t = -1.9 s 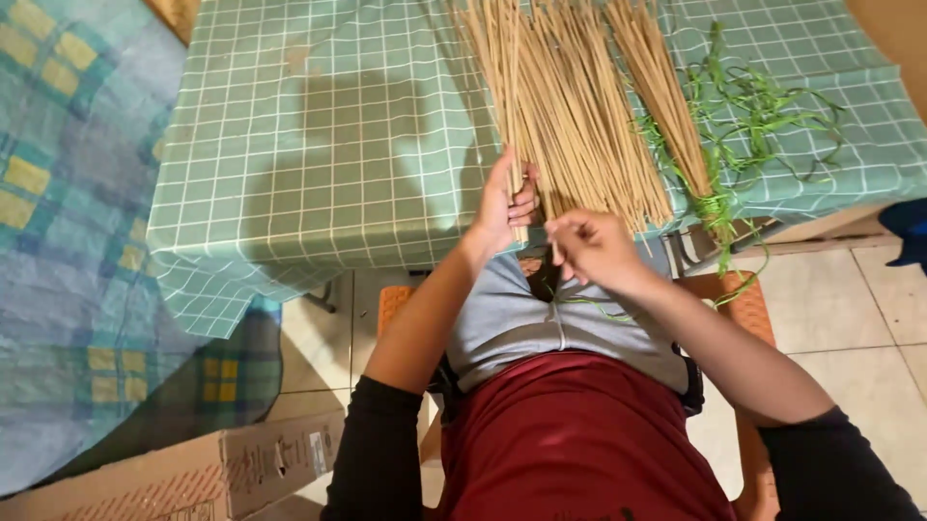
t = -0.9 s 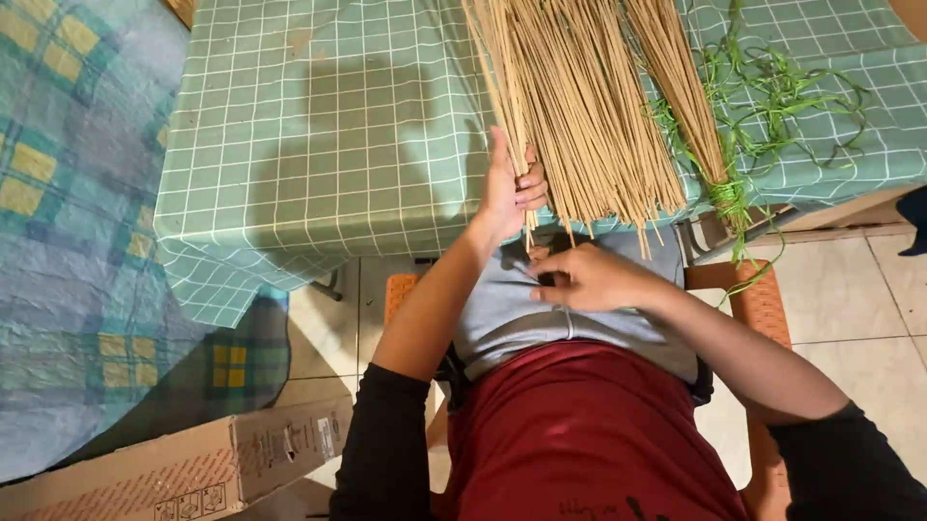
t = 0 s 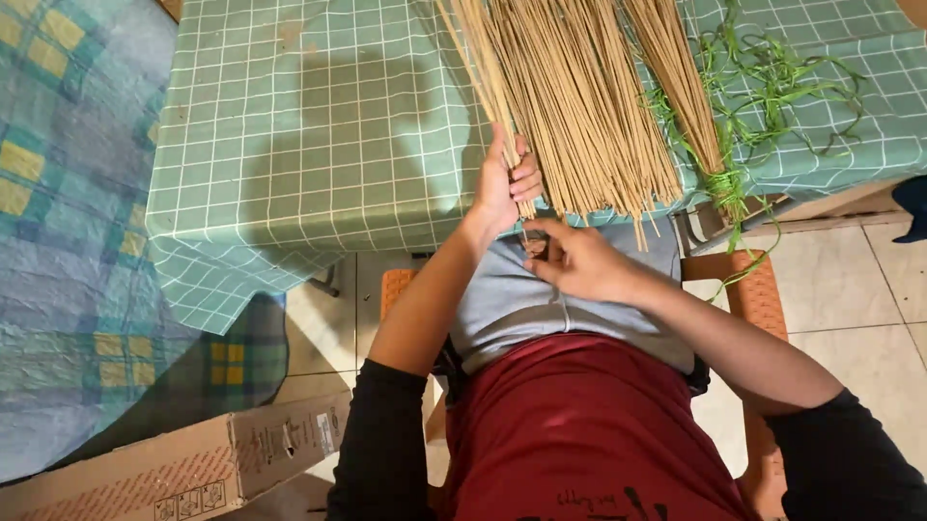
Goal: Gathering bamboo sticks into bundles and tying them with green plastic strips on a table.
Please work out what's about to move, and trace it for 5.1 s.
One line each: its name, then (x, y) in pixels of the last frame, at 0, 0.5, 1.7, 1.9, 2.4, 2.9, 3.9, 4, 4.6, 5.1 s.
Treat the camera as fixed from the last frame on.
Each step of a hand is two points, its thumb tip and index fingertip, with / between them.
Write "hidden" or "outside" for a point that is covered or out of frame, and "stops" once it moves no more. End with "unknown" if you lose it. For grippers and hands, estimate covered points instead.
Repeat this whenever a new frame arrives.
bunch of bamboo sticks: (497, 98) (497, 95) (496, 68) (499, 69) (518, 94) (502, 95) (501, 99) (504, 97) (503, 97) (503, 88)
thin bamboo stick: hidden hidden (624, 90) (626, 92) (529, 105) hidden hidden hidden hidden hidden
left hand: (490, 123)/(521, 152) (494, 124)/(523, 153) (497, 120)/(526, 151) (498, 121)/(528, 152) (540, 136)/(543, 164) (487, 119)/(522, 161) stops
right hand: (531, 266)/(521, 225) (536, 279)/(527, 248) (660, 149)/(651, 149) (655, 145)/(653, 140) (555, 226)/(549, 213) (554, 258)/(550, 263) (535, 267)/(523, 236) (543, 276)/(527, 248) (535, 275)/(521, 242) (590, 201)/(604, 192)

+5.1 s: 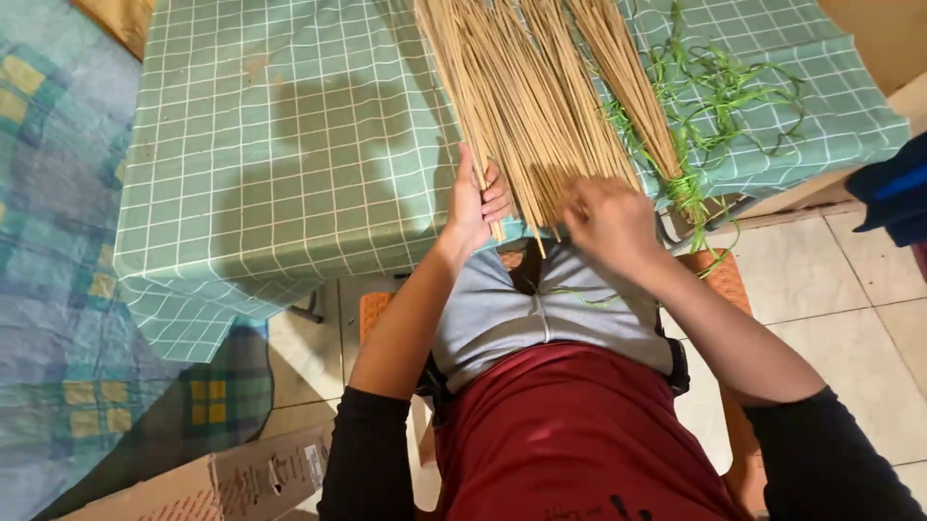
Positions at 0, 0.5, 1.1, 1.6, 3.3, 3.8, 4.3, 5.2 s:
bunch of bamboo sticks: (465, 110) (463, 105) (466, 108) (487, 115) (449, 114) (438, 111) (439, 106) (455, 104)
left hand: (456, 142)/(489, 180) (459, 144)/(490, 181) (457, 145)/(493, 181) (500, 153)/(525, 187) (452, 150)/(486, 187) (435, 141)/(472, 183) (442, 143)/(473, 182) (450, 148)/(488, 180)
right hand: (558, 213)/(570, 203) (582, 196)/(577, 165) (589, 174)/(585, 166) (523, 259)/(520, 265) (645, 321)/(636, 315) (723, 309)/(722, 305) (640, 262)/(642, 250) (587, 202)/(588, 206)

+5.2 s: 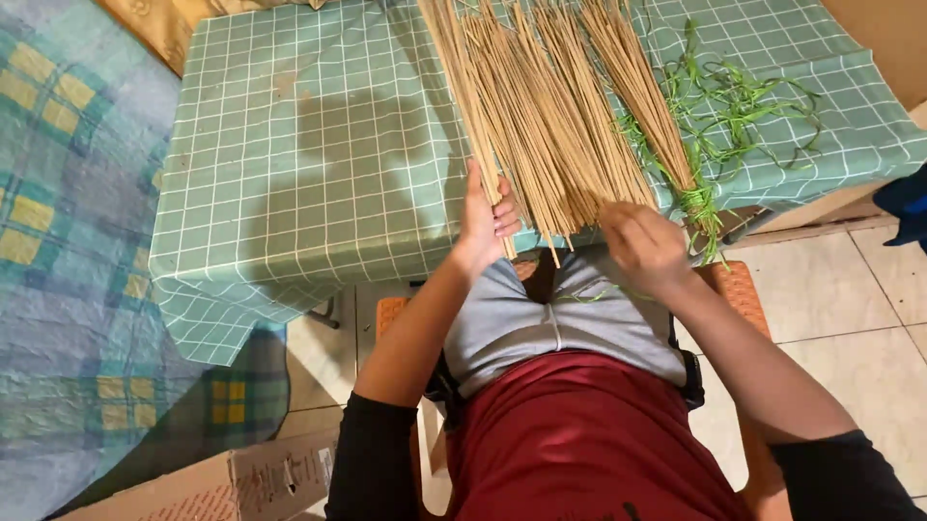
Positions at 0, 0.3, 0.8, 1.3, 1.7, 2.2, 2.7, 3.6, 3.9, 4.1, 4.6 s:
bunch of bamboo sticks: (472, 122) (484, 126) (494, 129) (505, 136) (472, 139) (491, 142) (492, 146) (487, 137) stops
thin bamboo stick: hidden hidden (546, 128) (512, 139) hidden hidden hidden hidden hidden hidden hidden
thin bamboo stick: hidden hidden hidden hidden hidden hidden hidden hidden hidden (571, 127) (507, 141)
left hand: (467, 162)/(503, 193) (470, 163)/(515, 196) (523, 170)/(539, 173) (505, 174)/(532, 203) (457, 163)/(499, 203) (477, 170)/(516, 209) (482, 168)/(518, 208) (476, 164)/(513, 199) (478, 164)/(515, 199) (479, 166)/(516, 200) (514, 168)/(537, 194)
right hand: (600, 216)/(601, 220) (601, 214)/(604, 222) (588, 258)/(589, 258) (542, 301)/(542, 296) (524, 313)/(522, 290) (531, 310)/(515, 292) (536, 314)/(517, 297) (596, 254)/(598, 206) (618, 216)/(618, 211) (623, 211)/(622, 216) (563, 289)/(568, 287)

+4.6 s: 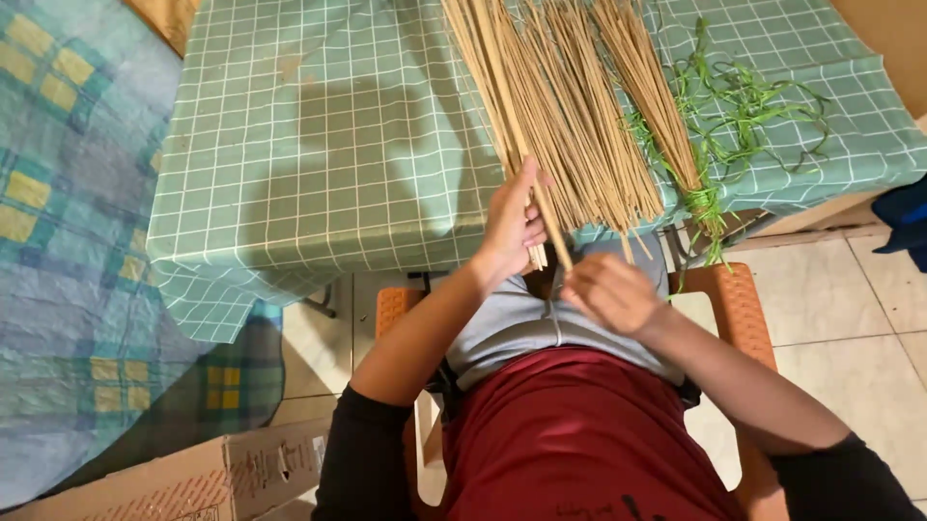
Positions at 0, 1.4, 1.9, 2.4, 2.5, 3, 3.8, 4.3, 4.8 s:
bunch of bamboo sticks: (501, 127) (504, 141) (507, 145) (518, 142) (517, 141) (511, 135) (504, 138) (502, 131) (505, 128)
left hand: (523, 161)/(546, 189) (483, 159)/(523, 202) (496, 160)/(529, 203) (506, 163)/(536, 207) (506, 162)/(534, 206) (498, 159)/(528, 201) (492, 157)/(522, 199) (518, 166)/(542, 191) (547, 170)/(547, 207)
right hand: (567, 284)/(573, 283) (538, 314)/(528, 290) (538, 326)/(532, 317) (542, 321)/(523, 311) (548, 316)/(523, 300) (548, 310)/(520, 271) (597, 222)/(589, 216) (573, 281)/(566, 265) (551, 280)/(550, 278)

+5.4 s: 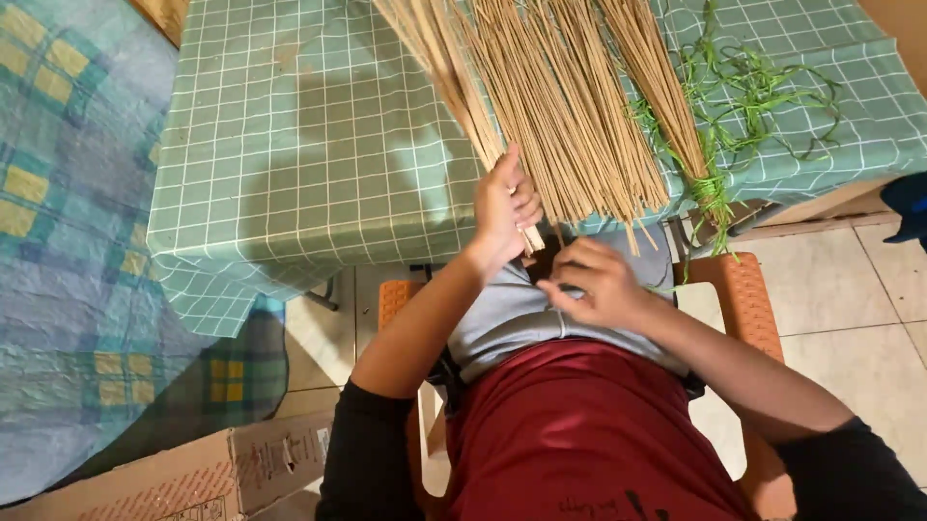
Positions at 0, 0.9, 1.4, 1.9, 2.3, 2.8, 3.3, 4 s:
bunch of bamboo sticks: (475, 122) (516, 128) (504, 126) (502, 124) (510, 127) (484, 128) (499, 130) (504, 122)
left hand: (508, 142)/(510, 190) (537, 152)/(535, 199) (532, 152)/(526, 197) (534, 152)/(533, 192) (549, 160)/(548, 193) (517, 143)/(509, 189) (541, 155)/(528, 198) (546, 165)/(525, 201)
right hand: (542, 283)/(554, 285) (552, 278)/(545, 266) (598, 238)/(597, 208) (616, 217)/(619, 220) (557, 281)/(561, 283) (543, 290)/(566, 291) (545, 293)/(531, 281) (599, 226)/(613, 212)

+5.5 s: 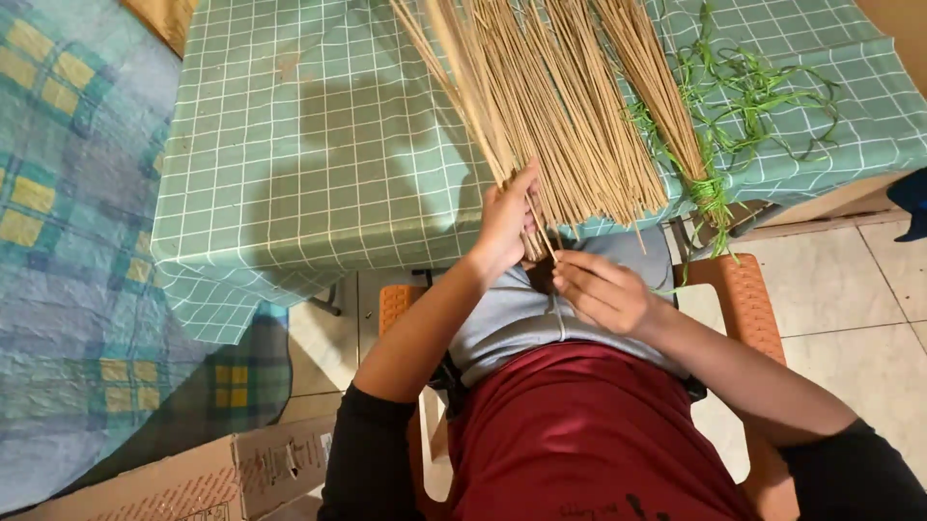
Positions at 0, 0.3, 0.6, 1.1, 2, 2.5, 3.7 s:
bunch of bamboo sticks: (485, 124) (485, 126) (458, 127) (455, 124) (494, 128) (479, 120) (478, 115)
left hand: (535, 161)/(537, 190) (517, 151)/(531, 188) (508, 142)/(498, 191) (508, 144)/(496, 187) (541, 164)/(517, 204) (531, 160)/(509, 202) (538, 163)/(536, 204)
right hand: (561, 291)/(557, 289) (557, 274)/(555, 280) (542, 291)/(563, 294) (540, 290)/(544, 282) (609, 222)/(635, 225) (627, 238)/(643, 210) (543, 299)/(535, 275)

